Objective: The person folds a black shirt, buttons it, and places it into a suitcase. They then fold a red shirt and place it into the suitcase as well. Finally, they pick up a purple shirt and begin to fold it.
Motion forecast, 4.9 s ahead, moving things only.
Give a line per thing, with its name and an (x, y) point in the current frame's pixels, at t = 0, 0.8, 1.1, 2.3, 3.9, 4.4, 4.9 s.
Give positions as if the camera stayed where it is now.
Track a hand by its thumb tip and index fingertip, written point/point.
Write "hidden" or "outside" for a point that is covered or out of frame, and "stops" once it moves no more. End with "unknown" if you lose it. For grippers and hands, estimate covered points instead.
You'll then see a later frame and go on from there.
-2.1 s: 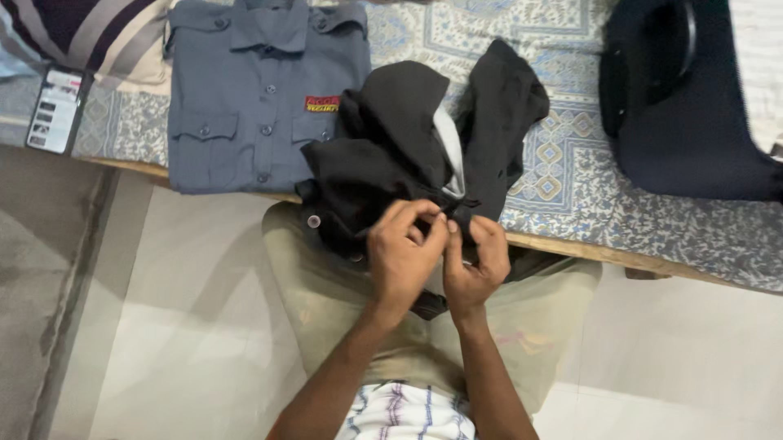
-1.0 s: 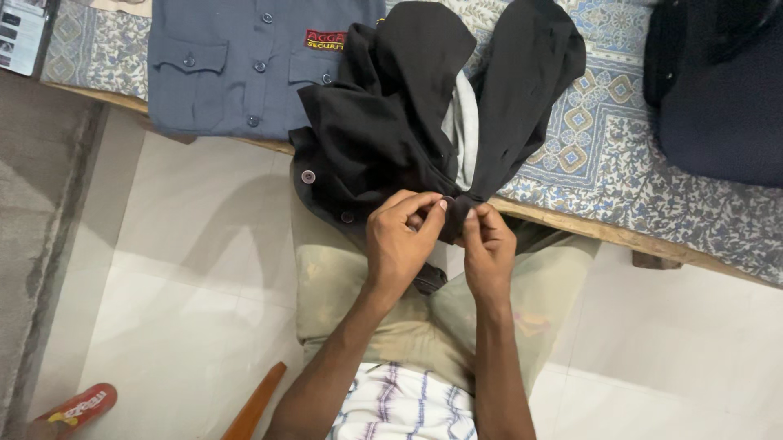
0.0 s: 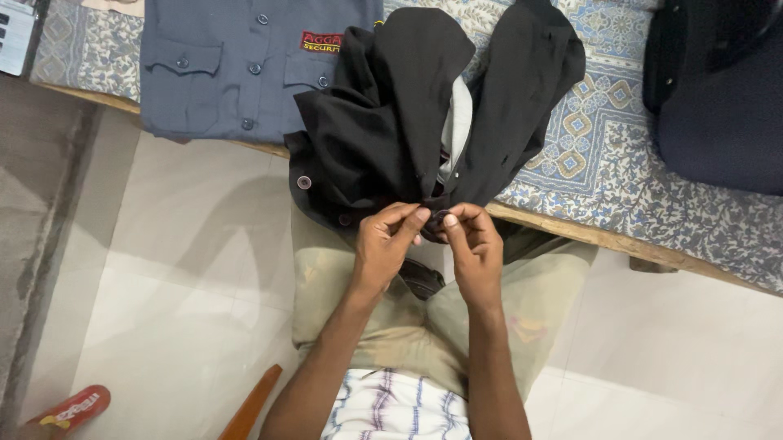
black button-up hooded shirt with moose logo: (426, 116) (411, 123) (412, 133) (373, 35) outside outside outside
left hand: (426, 212)/(431, 210) (420, 232)/(418, 223) (357, 144)/(346, 111) unknown
right hand: (450, 219)/(449, 213) (446, 225)/(442, 225) (471, 181)/(467, 171) (428, 46)/(411, 34) outside outside unknown

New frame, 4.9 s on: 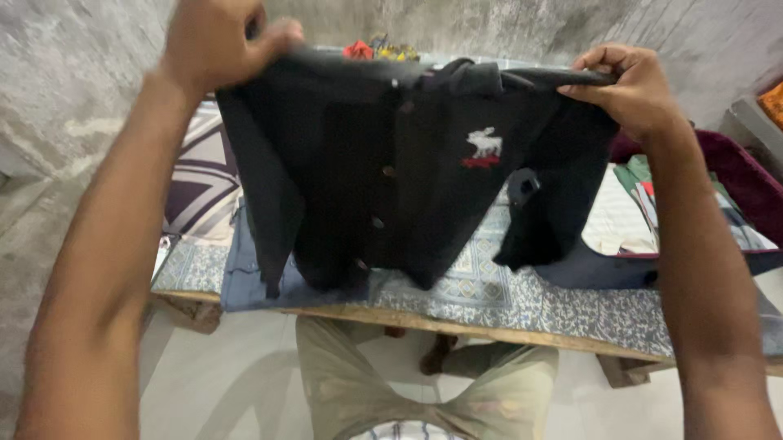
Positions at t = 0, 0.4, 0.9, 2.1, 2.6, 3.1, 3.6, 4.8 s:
black button-up hooded shirt with moose logo: (404, 165) (419, 162) (435, 136) (397, 226) (399, 238) (397, 249) stops
left hand: (290, 36)/(254, 29) (268, 69)/(250, 77) (266, 4)/(255, 20) (295, 113)/(277, 112) (382, 310)/(378, 301) (391, 302)/(387, 305) (396, 300)/(398, 304) (402, 298)/(404, 301)
right hand: (565, 92)/(576, 79) (602, 73)/(613, 71) (639, 62)/(649, 59) (538, 148)/(545, 131) (418, 312)/(423, 303) (411, 304)/(411, 298) (406, 304)/(413, 300) (433, 293)/(432, 290)

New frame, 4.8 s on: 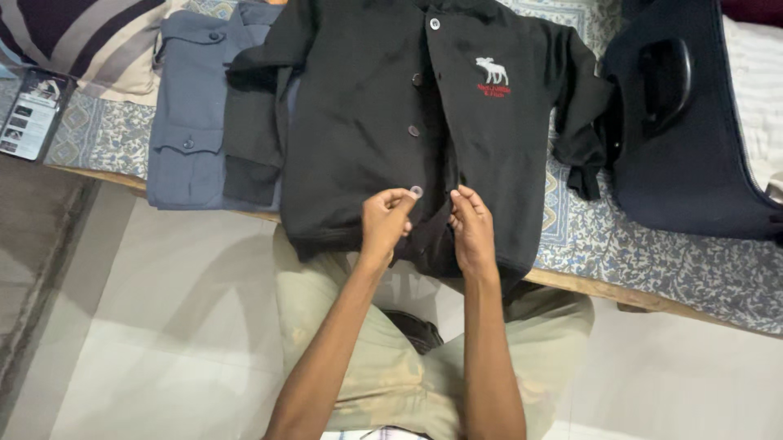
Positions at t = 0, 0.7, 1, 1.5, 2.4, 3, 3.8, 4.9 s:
black button-up hooded shirt with moose logo: (418, 128) (428, 131) (432, 133) (432, 138) (435, 171) (439, 184) (451, 194) (447, 187)
left hand: (414, 194)/(415, 198) (430, 192)/(434, 198) (428, 195)/(434, 196) (427, 194)/(430, 201) (398, 273)/(394, 262) (417, 290)/(416, 291) (433, 289)/(435, 290) (426, 289)/(429, 287)
right hand: (455, 192)/(454, 188) (448, 195)/(441, 188) (444, 195)/(440, 190) (442, 198)/(440, 195) (410, 268)/(434, 256) (444, 287)/(444, 275) (450, 297)/(448, 286) (437, 289)/(442, 288)

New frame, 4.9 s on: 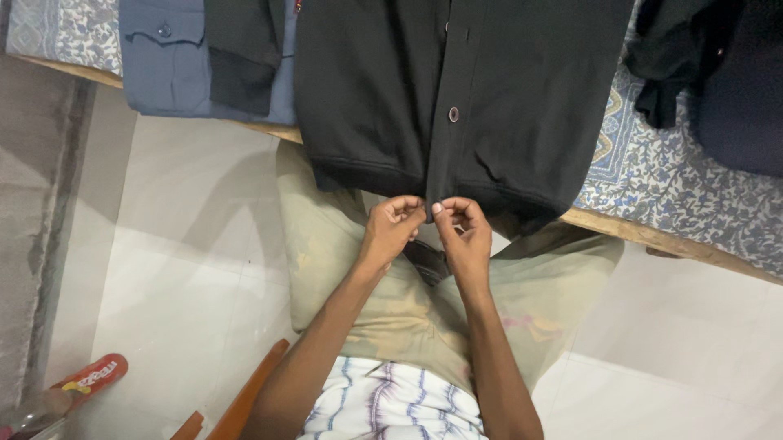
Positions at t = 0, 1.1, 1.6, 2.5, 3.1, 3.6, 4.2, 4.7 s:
black button-up hooded shirt with moose logo: (455, 86) (456, 36) (450, 4) (452, 8) outside (450, 1) stops
left hand: (424, 209)/(428, 207) (422, 204)/(420, 201) (405, 116)/(400, 113) (461, 18)/(458, 30) (456, 17)/(452, 31) (456, 20)/(454, 37) (454, 16)/(451, 27) (447, 19)/(444, 30)
right hand: (436, 209)/(441, 208) (449, 205)/(445, 206) (452, 104)/(470, 99) (481, 45)/(479, 28) (484, 31)/(478, 22) (466, 31)/(469, 24) (466, 24)/(468, 18) (472, 27)/(470, 22)

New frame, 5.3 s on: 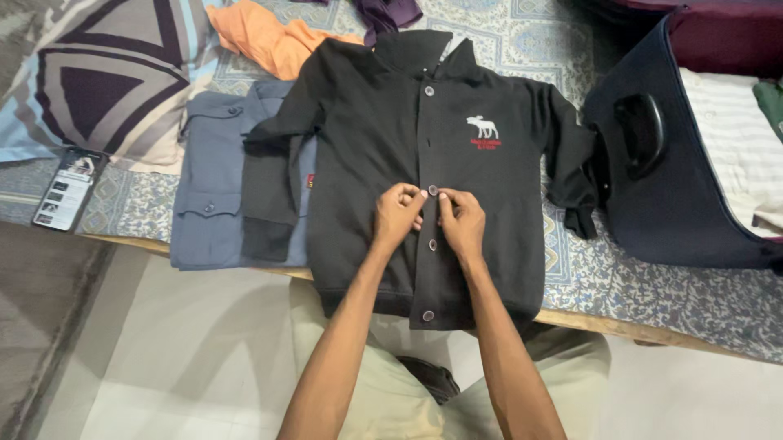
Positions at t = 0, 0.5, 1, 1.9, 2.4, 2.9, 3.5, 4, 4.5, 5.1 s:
black button-up hooded shirt with moose logo: (426, 180) (425, 185) (429, 186) (429, 190) (429, 191) (428, 188) (425, 191) (425, 191) stops
left hand: (425, 193)/(422, 194) (437, 211)/(434, 195) (426, 185)/(431, 181) (431, 149)/(430, 154) (430, 151)/(425, 155) (432, 147)/(435, 154) (424, 149)/(427, 153) (428, 149)/(428, 153) (425, 159)/(425, 163) (361, 75)/(360, 63)
right hand: (443, 195)/(442, 190) (431, 159)/(446, 167) (443, 145)/(448, 145) (445, 148)/(445, 149) (443, 145)/(439, 148) (437, 151)/(438, 149) (446, 151)/(442, 151) (439, 148)/(439, 149) (439, 157)/(436, 159) (503, 99)/(505, 86)

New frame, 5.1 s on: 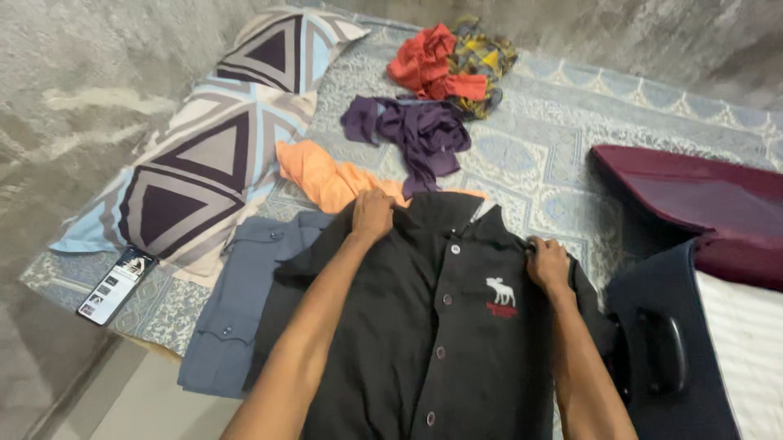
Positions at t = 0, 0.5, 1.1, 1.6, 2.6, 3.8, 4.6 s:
black button-up hooded shirt with moose logo: (434, 330) (442, 343) (456, 350) (447, 364) (555, 123) (447, 338) (444, 324)
left hand: (391, 211)/(392, 200) (369, 205)/(365, 193) (336, 230)/(305, 213) (306, 220)/(318, 213) (264, 104)/(243, 100) (267, 426)/(281, 403) (291, 277)/(278, 258)
right hand: (525, 250)/(529, 237) (580, 258)/(590, 254) (736, 274)/(740, 273) (693, 350)/(701, 341) outside outside (465, 356)/(489, 335)

